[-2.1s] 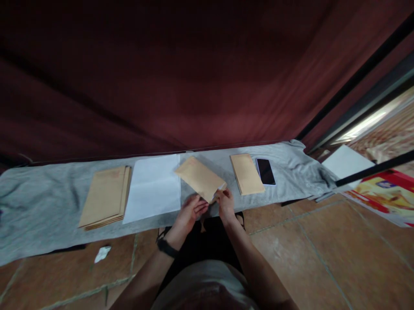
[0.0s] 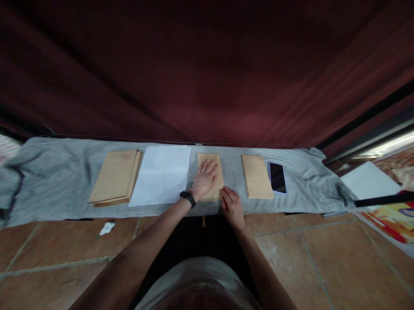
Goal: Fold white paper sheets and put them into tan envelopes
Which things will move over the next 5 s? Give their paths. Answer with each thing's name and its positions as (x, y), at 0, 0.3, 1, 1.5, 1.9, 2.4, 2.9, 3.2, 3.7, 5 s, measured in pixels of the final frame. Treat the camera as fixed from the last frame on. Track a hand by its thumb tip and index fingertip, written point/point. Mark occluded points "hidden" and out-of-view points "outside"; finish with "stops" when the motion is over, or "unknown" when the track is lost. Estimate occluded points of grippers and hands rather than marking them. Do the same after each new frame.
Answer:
left hand: (215, 176)/(217, 166) (216, 165)/(217, 157) (219, 175)/(222, 167) (220, 188)/(225, 179) (221, 205)/(225, 190) (217, 214)/(222, 198) (218, 217)/(221, 198) (216, 219)/(221, 197) (217, 220)/(222, 198) (202, 203)/(209, 197)
right hand: (224, 200)/(220, 190) (223, 200)/(219, 190) (225, 202)/(220, 192) (226, 200)/(221, 193) (225, 201)/(220, 193) (227, 199)/(221, 194) (211, 182)/(206, 176) (208, 170)/(206, 162) (201, 176)/(197, 168) (219, 198)/(214, 196)

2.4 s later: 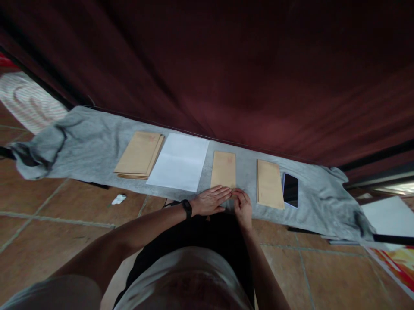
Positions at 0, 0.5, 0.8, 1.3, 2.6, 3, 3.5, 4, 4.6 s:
left hand: (225, 210)/(232, 196) (224, 213)/(231, 196) (222, 215)/(231, 195) (223, 215)/(231, 195) (212, 196)/(219, 192) (212, 196)/(219, 193) (214, 197)/(219, 195) (214, 197)/(222, 192) (218, 201)/(223, 193)
right hand: (236, 198)/(232, 192) (224, 178)/(219, 171) (222, 166)/(221, 158) (214, 171)/(212, 162) (229, 195)/(225, 192) (229, 196)/(225, 193) (230, 195)/(228, 193) stops

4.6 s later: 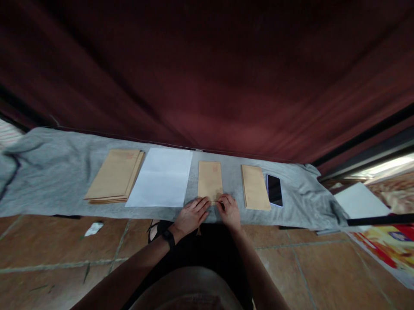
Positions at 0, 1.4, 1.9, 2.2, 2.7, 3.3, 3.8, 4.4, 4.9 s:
tan envelope: (210, 182) (210, 183) (211, 181) (211, 181) (211, 182) (214, 177) (220, 186) (215, 183) (214, 183)
left hand: (207, 213)/(211, 204) (220, 179)/(222, 170) (219, 194)/(223, 185) (215, 216)/(217, 198) (202, 210)/(203, 195) (211, 198)/(210, 181) (208, 201)/(208, 189) (205, 201)/(205, 189) (215, 184)/(218, 176)
right hand: (218, 203)/(217, 202) (216, 214)/(213, 202) (216, 214)/(213, 203) (217, 215)/(214, 202) (217, 214)/(216, 201) (216, 206)/(214, 198) (216, 202)/(213, 203) (223, 210)/(218, 208) (220, 217)/(216, 206)

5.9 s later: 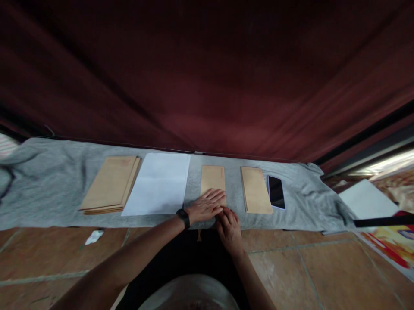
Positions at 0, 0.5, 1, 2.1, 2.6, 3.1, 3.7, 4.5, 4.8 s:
left hand: (221, 210)/(227, 199) (218, 232)/(221, 210) (216, 236)/(219, 213) (209, 233)/(216, 211) (210, 233)/(215, 211) (210, 232)/(214, 211) (208, 234)/(212, 212) (205, 231)/(208, 212) (210, 223)/(210, 209)
right hand: (221, 223)/(216, 212) (224, 219)/(218, 209) (210, 209)/(209, 196) (216, 181)/(221, 172) (213, 193)/(217, 181) (218, 208)/(220, 195) (220, 220)/(217, 207) (223, 225)/(221, 211) (222, 224)/(221, 210)

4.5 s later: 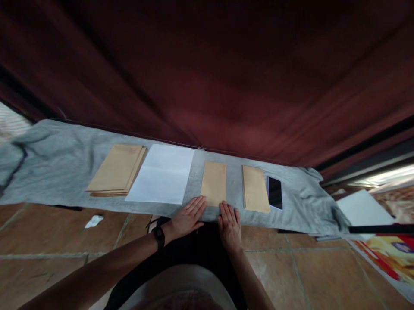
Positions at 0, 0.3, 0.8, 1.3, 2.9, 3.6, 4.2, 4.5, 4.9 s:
tan envelope: (214, 183) (214, 183) (214, 182) (214, 183) (214, 182) (234, 180) (257, 188) stops
left hand: (204, 223)/(208, 204) (209, 215)/(210, 202) (221, 196)/(223, 186) (223, 182)/(223, 171) (204, 208)/(205, 197) unknown
right hand: (221, 218)/(221, 205) (221, 218)/(220, 204) (221, 218)/(220, 205) (221, 217)/(221, 204) (223, 201)/(226, 199) (250, 204)/(251, 201) (273, 209)/(271, 209) stops

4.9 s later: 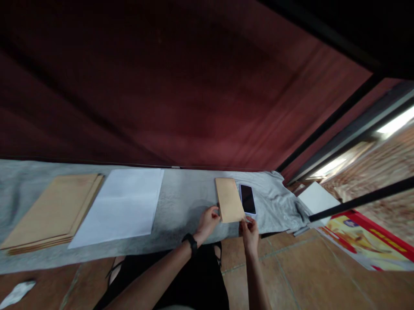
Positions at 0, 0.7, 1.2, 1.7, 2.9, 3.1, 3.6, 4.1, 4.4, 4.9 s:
white paper sheet: (124, 203) (124, 203) (127, 204) (129, 204) (186, 209) (186, 209) (184, 207) stops
left hand: (217, 219)/(220, 210) (152, 235)/(140, 219) (142, 238)/(146, 225) (151, 233)/(161, 219) (166, 215)/(169, 205) (157, 216)/(161, 206) (161, 218)/(164, 207) (195, 215)/(198, 204) (190, 209)/(192, 197) (187, 213)/(190, 200)
right hand: (244, 219)/(246, 218) (201, 226)/(199, 217) (199, 228)/(199, 218) (199, 229)/(199, 218) (213, 220)/(211, 216) (212, 220)/(210, 216) (209, 219)/(207, 214) stops

